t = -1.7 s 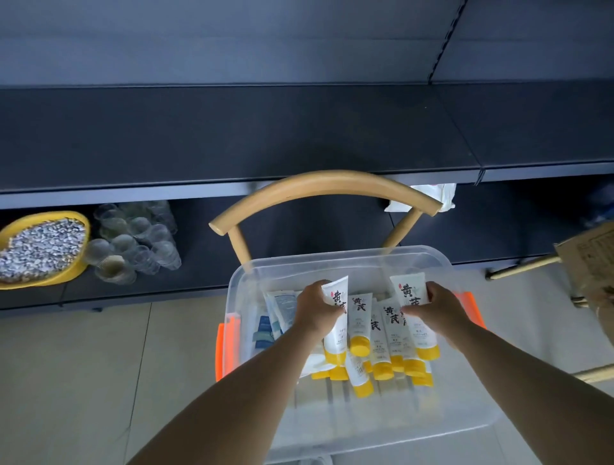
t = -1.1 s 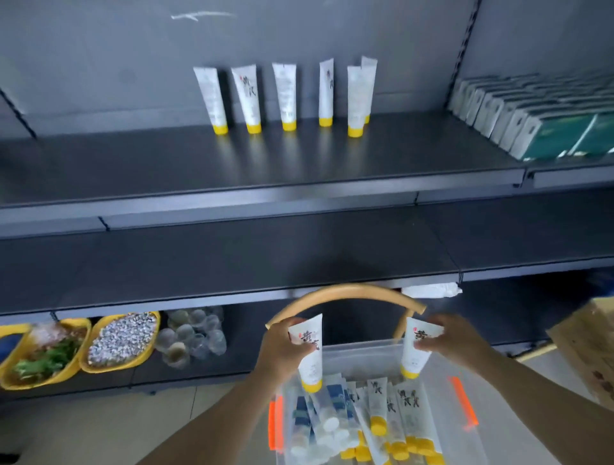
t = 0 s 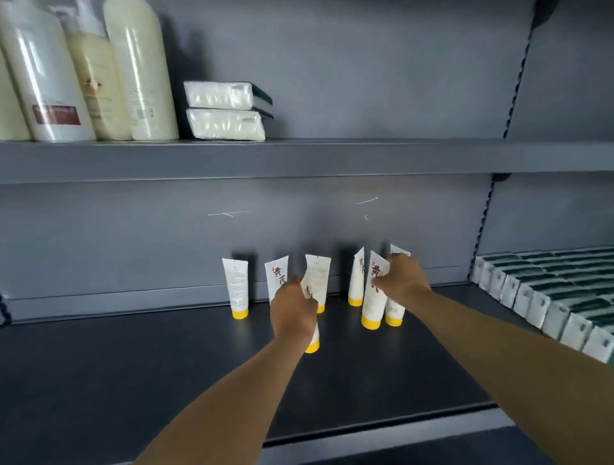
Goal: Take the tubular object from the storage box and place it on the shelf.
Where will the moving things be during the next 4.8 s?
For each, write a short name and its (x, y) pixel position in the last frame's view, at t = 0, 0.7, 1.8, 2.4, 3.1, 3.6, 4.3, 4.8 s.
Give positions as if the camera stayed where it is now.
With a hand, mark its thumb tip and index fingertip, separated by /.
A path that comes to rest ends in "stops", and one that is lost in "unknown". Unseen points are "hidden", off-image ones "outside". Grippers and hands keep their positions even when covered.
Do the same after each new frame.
white tube with yellow cap: (312, 324) hidden (332, 312) stops
white tube with yellow cap: (375, 290) (363, 298) (368, 287) stops
left hand: (306, 297)/(304, 288) (327, 286)/(318, 276) (374, 373)/(342, 337) outside outside outside outside outside
right hand: (378, 279)/(380, 275) (364, 286)/(369, 279) (431, 362)/(430, 326) outside outside outside outside outside

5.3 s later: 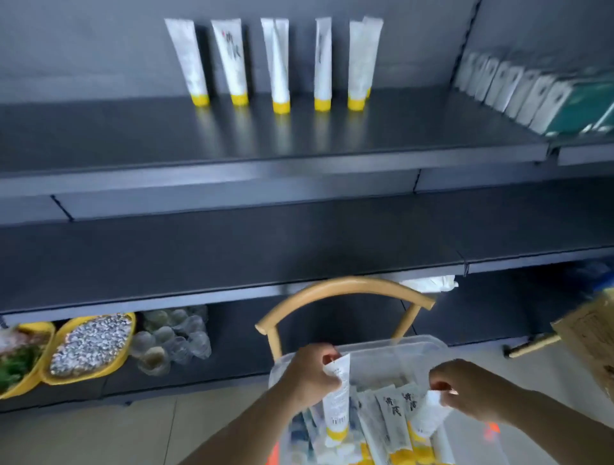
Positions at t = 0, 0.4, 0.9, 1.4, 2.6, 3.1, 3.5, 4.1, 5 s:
white tube with yellow cap: (336, 400) (163, 200) (133, 9) (170, 57) (179, 65) (179, 66) (178, 61) stops
white tube with yellow cap: (429, 414) (407, 241) outside (227, 57) (232, 67) stops
left hand: (335, 378)/(343, 367) (194, 189)/(202, 173) (147, 8)/outside (173, 50)/(179, 36) (177, 49)/(183, 34) (178, 50)/(182, 34) (166, 24)/outside (191, 133)/(190, 102) (360, 417)/(362, 387)
right hand: (440, 393)/(443, 400) (424, 184)/(426, 192) outside (235, 20)/(228, 27) (235, 32)/(230, 34) (231, 32)/(229, 31) (225, 14)/(224, 6) (283, 113)/(278, 98) (432, 405)/(420, 384)

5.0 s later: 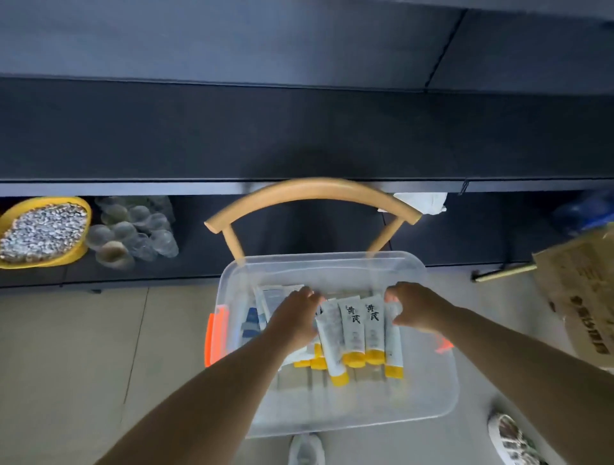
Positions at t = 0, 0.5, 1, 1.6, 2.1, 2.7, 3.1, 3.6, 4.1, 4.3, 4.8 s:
white tube with yellow cap: (332, 350) (332, 350) (335, 355) (334, 357) (332, 355) (331, 330) (204, 243) outside outside outside outside
white tube with yellow cap: (393, 345) (393, 345) (392, 348) (390, 354) (389, 351) (394, 341) (432, 279) hidden outside outside outside
left hand: (316, 326)/(323, 299) (321, 331)/(328, 318) (326, 343)/(330, 322) (320, 343)/(330, 324) (318, 349)/(330, 322) (320, 320)/(335, 311) (190, 221)/(207, 226) outside outside outside outside
right hand: (393, 321)/(385, 300) (395, 319)/(382, 312) (390, 331)/(375, 308) (398, 334)/(382, 316) (394, 339)/(381, 322) (408, 325)/(393, 325) (455, 254)/(454, 255) unknown

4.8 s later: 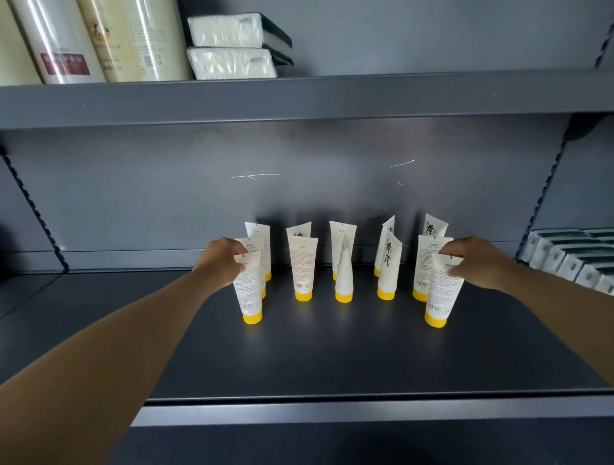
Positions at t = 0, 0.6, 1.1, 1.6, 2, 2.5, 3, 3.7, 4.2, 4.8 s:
left hand: (241, 264)/(244, 251) (238, 264)/(243, 249) (245, 266)/(246, 247) (260, 276)/(261, 250) outside outside outside outside outside outside
right hand: (452, 274)/(440, 255) (451, 272)/(439, 254) (452, 274)/(438, 255) (461, 293)/(448, 262) outside outside outside outside outside outside

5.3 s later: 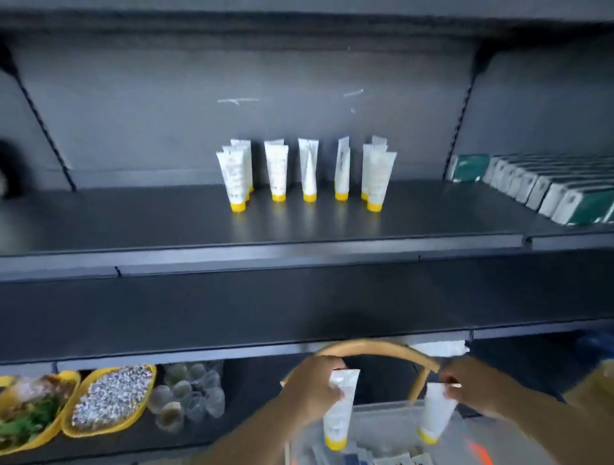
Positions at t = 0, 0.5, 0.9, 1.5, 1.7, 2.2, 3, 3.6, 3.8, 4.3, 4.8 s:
white tube with yellow cap: (340, 408) (302, 205) (314, 183) stops
white tube with yellow cap: (437, 412) (384, 196) (352, 171) (348, 181) stops
left hand: (340, 386)/(350, 373) (298, 186)/(303, 180) (312, 162)/(312, 151) (313, 169)/(314, 158) (312, 167)/(312, 153) (314, 160)/(314, 149) (324, 204)/(327, 184) (348, 383)/(348, 357) (352, 435)/(351, 408) outside/(382, 450) outside/(385, 453)
right hand: (444, 385)/(451, 395) (394, 175)/(390, 176) (358, 153)/(355, 152) (351, 159)/(347, 158) (349, 160)/(347, 159) (353, 155)/(348, 148) (377, 198)/(368, 176) (423, 376)/(411, 353) (435, 428)/(423, 406) outside/(417, 452) outside/(397, 448)

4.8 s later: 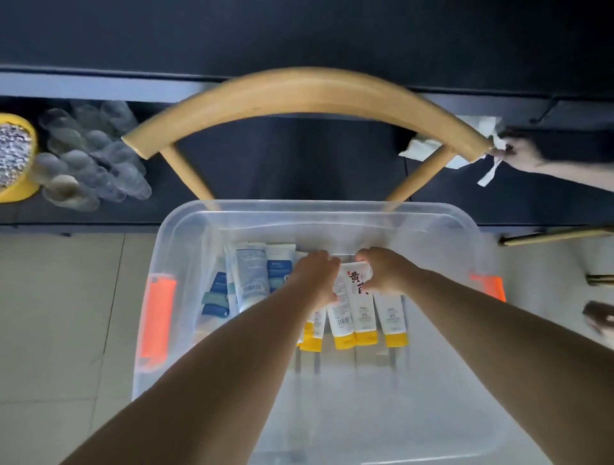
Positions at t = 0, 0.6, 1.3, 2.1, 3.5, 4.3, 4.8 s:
white tube with yellow cap: (340, 314) (340, 318) (338, 329) (310, 342) hidden hidden hidden
white tube with yellow cap: (361, 303) (364, 315) (388, 336) (389, 356) hidden hidden hidden
left hand: (336, 296)/(336, 261) (328, 293)/(336, 265) (327, 316)/(333, 286) (300, 313)/(312, 307) unknown
right hand: (362, 287)/(354, 257) (360, 305)/(350, 266) (399, 311)/(383, 292) (411, 331)/(399, 324) unknown

